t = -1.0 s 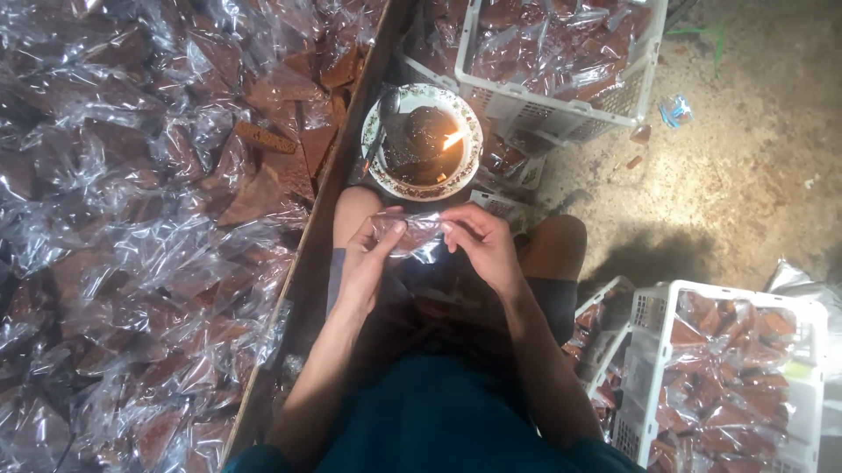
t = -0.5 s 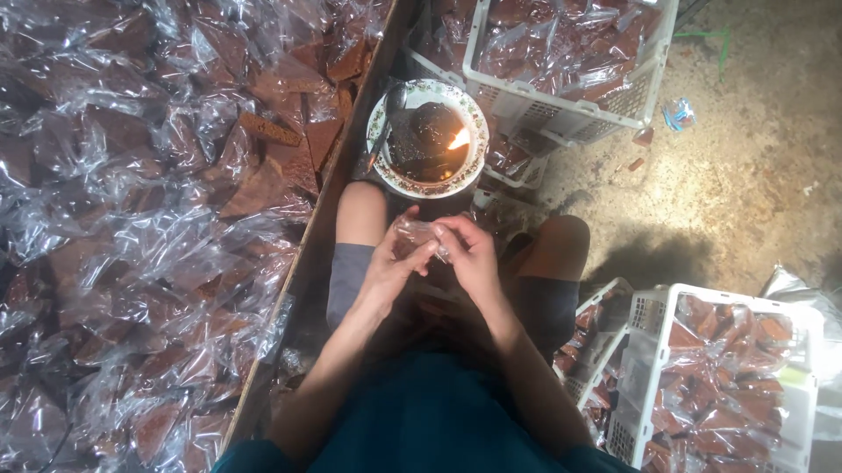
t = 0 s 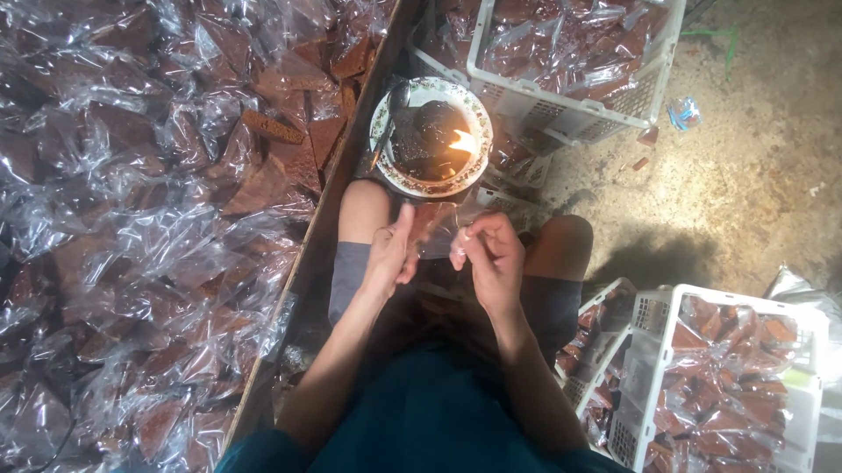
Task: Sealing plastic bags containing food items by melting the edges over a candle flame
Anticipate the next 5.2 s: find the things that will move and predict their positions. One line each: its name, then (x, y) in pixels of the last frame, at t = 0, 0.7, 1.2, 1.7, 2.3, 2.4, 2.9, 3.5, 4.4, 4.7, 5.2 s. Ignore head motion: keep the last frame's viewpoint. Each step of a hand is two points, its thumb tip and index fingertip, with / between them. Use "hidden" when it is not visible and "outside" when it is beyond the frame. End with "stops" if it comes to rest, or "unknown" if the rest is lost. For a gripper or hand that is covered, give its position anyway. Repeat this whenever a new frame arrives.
brown triangular food piece in clear plastic bag: (429, 230) (432, 248) (432, 265) (423, 228) (422, 215) (428, 223) (448, 233) hidden hidden hidden hidden
brown triangular food piece in clear plastic bag: (259, 181) (259, 181) (259, 181) (259, 181) (259, 181) (259, 181) (259, 181) (311, 167) (419, 225) (419, 229) (434, 335)
left hand: (411, 211)/(419, 230) (421, 228)/(443, 246) (429, 266)/(429, 262) (414, 226)/(418, 224) (408, 213)/(420, 212) (409, 212)/(418, 206) (303, 154)/(275, 138) (309, 198)/(308, 204) (417, 228)/(415, 218) (421, 230)/(413, 210) (391, 254)/(454, 243)
right hand: (464, 229)/(470, 229) (442, 242)/(446, 228) (459, 251)/(451, 243) (459, 220)/(447, 205) (434, 195)/(430, 193) (426, 211)/(435, 183) (467, 262)/(465, 242) (419, 246)/(420, 220) (454, 220)/(471, 222) (460, 209)/(458, 205) (439, 318)/(421, 307)

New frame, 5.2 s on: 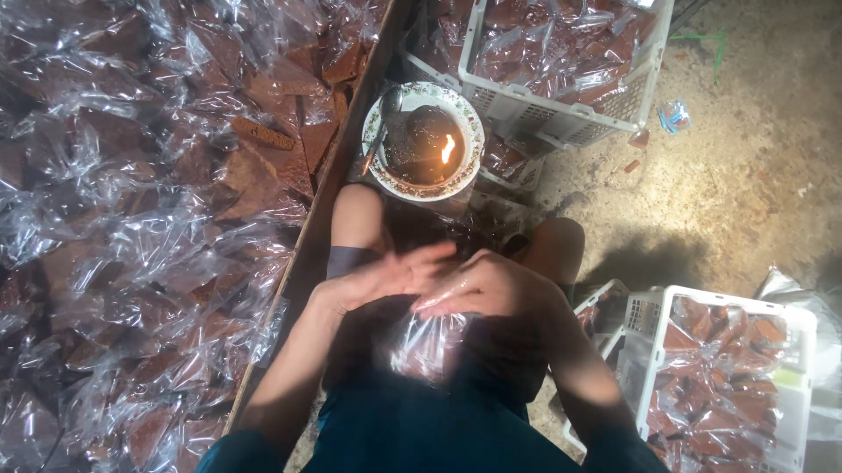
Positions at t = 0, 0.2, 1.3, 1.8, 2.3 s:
brown triangular food piece in clear plastic bag: (432, 335) (431, 310) (432, 222) (431, 207) (416, 207)
left hand: (388, 254)/(451, 244) (428, 299)/(426, 298) (438, 228)/(432, 210) (413, 205)/(444, 225) (390, 216)/(413, 223)
right hand: (436, 317)/(419, 307) (438, 285)/(421, 276) (459, 213)/(460, 212) (438, 168)/(427, 171) (430, 221)/(422, 199)

